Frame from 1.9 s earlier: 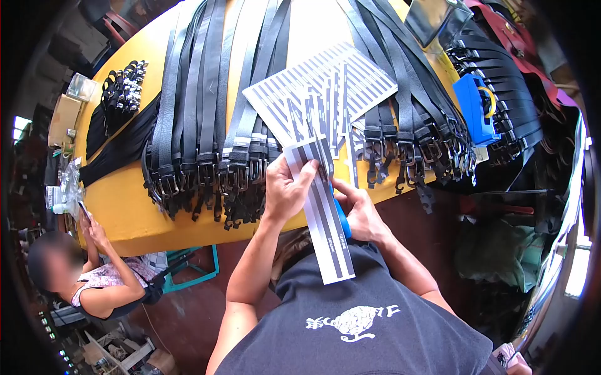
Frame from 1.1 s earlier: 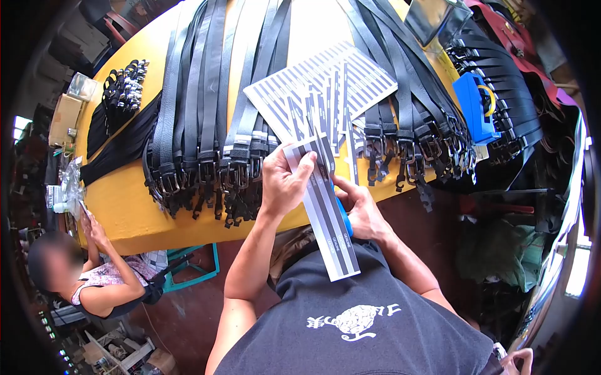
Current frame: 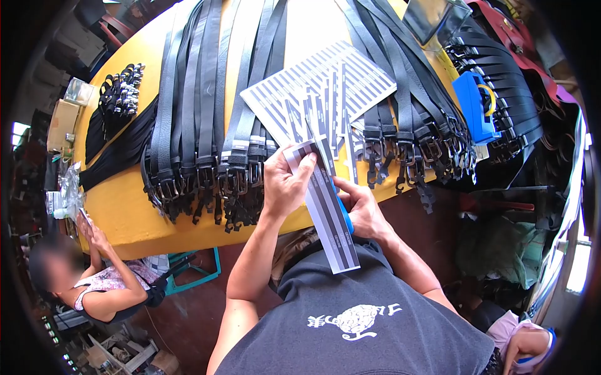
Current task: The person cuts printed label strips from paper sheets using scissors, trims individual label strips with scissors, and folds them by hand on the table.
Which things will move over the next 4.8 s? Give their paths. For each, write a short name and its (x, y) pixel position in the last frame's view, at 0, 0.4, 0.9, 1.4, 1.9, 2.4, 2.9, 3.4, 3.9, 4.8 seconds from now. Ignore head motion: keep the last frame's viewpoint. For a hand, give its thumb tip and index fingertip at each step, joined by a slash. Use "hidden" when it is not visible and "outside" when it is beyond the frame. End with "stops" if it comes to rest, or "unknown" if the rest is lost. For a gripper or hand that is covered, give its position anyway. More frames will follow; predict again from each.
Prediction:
blue-handled scissors: (336, 195) (337, 192) (337, 165) (348, 166) (346, 147) (326, 191) (319, 197) (316, 196) (314, 200) (318, 197)
narrow printed label sheet: (324, 206) (325, 202) (297, 193) (308, 193) (314, 155) (258, 113) (267, 109) (276, 111) (276, 114) (274, 109)
left hand: (312, 154)/(316, 148) (311, 152)/(316, 148) (272, 148)/(274, 144) (287, 150)/(291, 147) (319, 187)/(323, 177) (280, 152)/(283, 143) (288, 154)/(294, 149) (292, 158)/(296, 149) stops
right hand: (326, 214)/(324, 180) (327, 211)/(326, 177) (323, 185)/(325, 156) (336, 190)/(338, 159) (327, 172)/(335, 141) (317, 224)/(318, 189) (308, 225)/(308, 196) (304, 229)/(304, 194) (302, 234)/(298, 192) (306, 232)/(304, 190)

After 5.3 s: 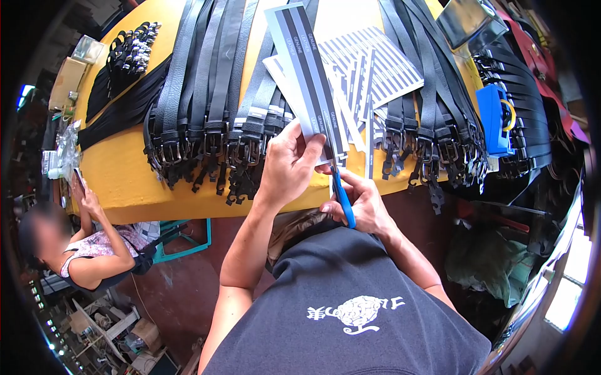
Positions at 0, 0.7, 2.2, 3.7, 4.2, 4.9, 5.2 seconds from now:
narrow printed label sheet: (304, 81) (307, 83) (312, 94) (308, 107) (320, 125) stops
left hand: (320, 136)/(326, 129) (324, 137)/(330, 129) (321, 136)/(324, 125) (313, 127)/(315, 120) (322, 140)/(325, 135) stops
right hand: (320, 211)/(320, 170) (323, 208)/(323, 169) (325, 206)/(325, 181) (329, 212)/(334, 165) (326, 209)/(327, 174) stops

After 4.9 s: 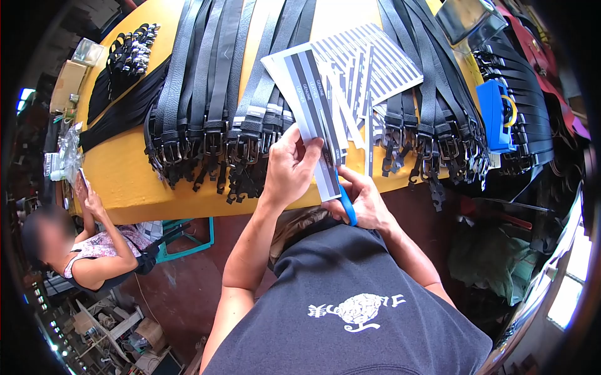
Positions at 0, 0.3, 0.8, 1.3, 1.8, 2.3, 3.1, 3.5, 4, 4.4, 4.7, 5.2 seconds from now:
narrow printed label sheet: (315, 122) (313, 122) (308, 124) (320, 143) (318, 142) (317, 142) (325, 159) (326, 161) (325, 158) (324, 158) (320, 161) (334, 186)
left hand: (317, 141)/(321, 129) (317, 139)/(320, 132) (307, 130)/(312, 118) (318, 137)/(321, 131) (316, 138)/(319, 132) (316, 141)/(320, 130) (314, 136)/(319, 126) (314, 138)/(318, 127) (316, 134)/(319, 127) (316, 135)/(321, 127) (305, 122)/(310, 114) (322, 142)/(326, 134)

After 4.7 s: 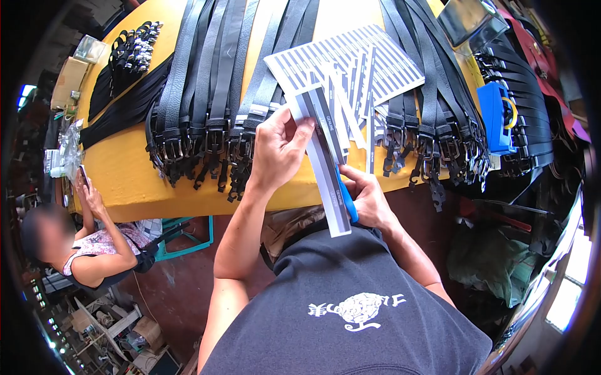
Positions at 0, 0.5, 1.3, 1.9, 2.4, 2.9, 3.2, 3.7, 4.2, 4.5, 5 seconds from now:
blue-handled scissors: (339, 178) (343, 182) (343, 181) (344, 181) (347, 174) (344, 161) (332, 138) (379, 137) (366, 175) (330, 196) (335, 187)
narrow printed label sheet: (322, 159) (336, 185) (332, 184) (342, 197) (342, 188) (341, 172) (331, 157) (319, 164) (331, 210) (300, 208) (303, 189)
left hand: (308, 120)/(313, 112) (325, 141)/(329, 133) (319, 134)/(324, 129) (325, 136)/(326, 136) (326, 131)/(329, 127) (326, 115)/(330, 114) (314, 103)/(318, 100) (291, 114)/(293, 113) (325, 160)/(328, 152) (284, 159)/(287, 149) (233, 169)/(230, 156)
right hand: (327, 204)/(326, 171) (328, 204)/(327, 163) (328, 203)/(327, 166) (329, 201)/(328, 166) (331, 195)/(330, 165) (330, 178)/(332, 150) (324, 162)/(328, 138) (364, 154)/(366, 135) (348, 197)/(357, 172) (313, 226)/(322, 196) (320, 210)/(326, 181)

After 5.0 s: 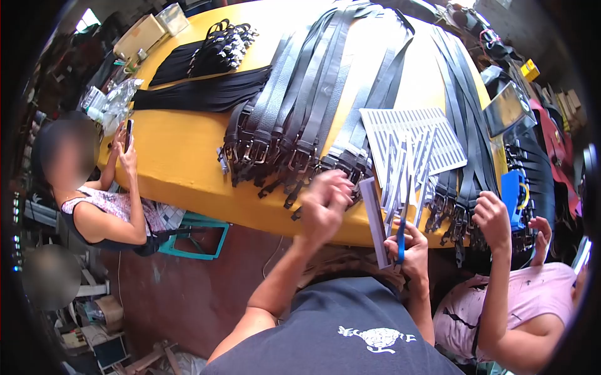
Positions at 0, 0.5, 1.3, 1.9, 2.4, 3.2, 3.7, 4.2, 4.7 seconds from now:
blue-handled scissors: (402, 227) (412, 206) (412, 200) (426, 202) (451, 194) (451, 186) (471, 177) (470, 194) (457, 194)
narrow printed label sheet: (376, 223) (386, 201) (387, 193) (401, 194) (399, 191) (414, 185) (415, 184) (426, 186) (414, 169)
left hand: (341, 187)/(343, 176) (247, 127)/(246, 129) (256, 134)/(244, 124) (393, 212)/(392, 200) (401, 199)/(405, 198) (418, 176)/(424, 178) (418, 176)/(423, 178) (429, 184)/(431, 187) (417, 171)/(419, 177)
right hand: (386, 243)/(394, 222) (396, 222)/(404, 203) (395, 214)/(405, 197) (409, 215)/(416, 198) (441, 205)/(457, 197) (446, 201)/(457, 191) (472, 197)/(479, 184) (471, 213)/(480, 198) (441, 202)/(454, 195)

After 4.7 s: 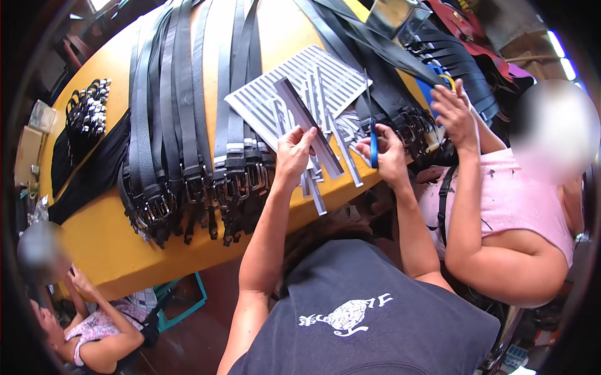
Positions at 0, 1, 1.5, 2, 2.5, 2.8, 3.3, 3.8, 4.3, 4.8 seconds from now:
blue-handled scissors: (373, 127) (300, 129) (316, 58) (288, 211) (285, 217) (284, 216) (282, 216) stops
narrow printed label sheet: (310, 128) (266, 178) (246, 156) (205, 147) (225, 140) (227, 143) (223, 142) (222, 139) stops
left hand: (314, 129)/(319, 132) (264, 219)/(252, 195) (245, 191)/(254, 182) (234, 173)/(235, 167) (245, 176)/(236, 159) (248, 177)/(233, 156) (247, 179)/(220, 152) (247, 180)/(217, 149) stops
right hand: (359, 145)/(369, 128) (314, 157)/(289, 130) (302, 92)/(303, 61) (289, 244)/(279, 215) (285, 250)/(273, 218) (285, 249)/(271, 215) stops

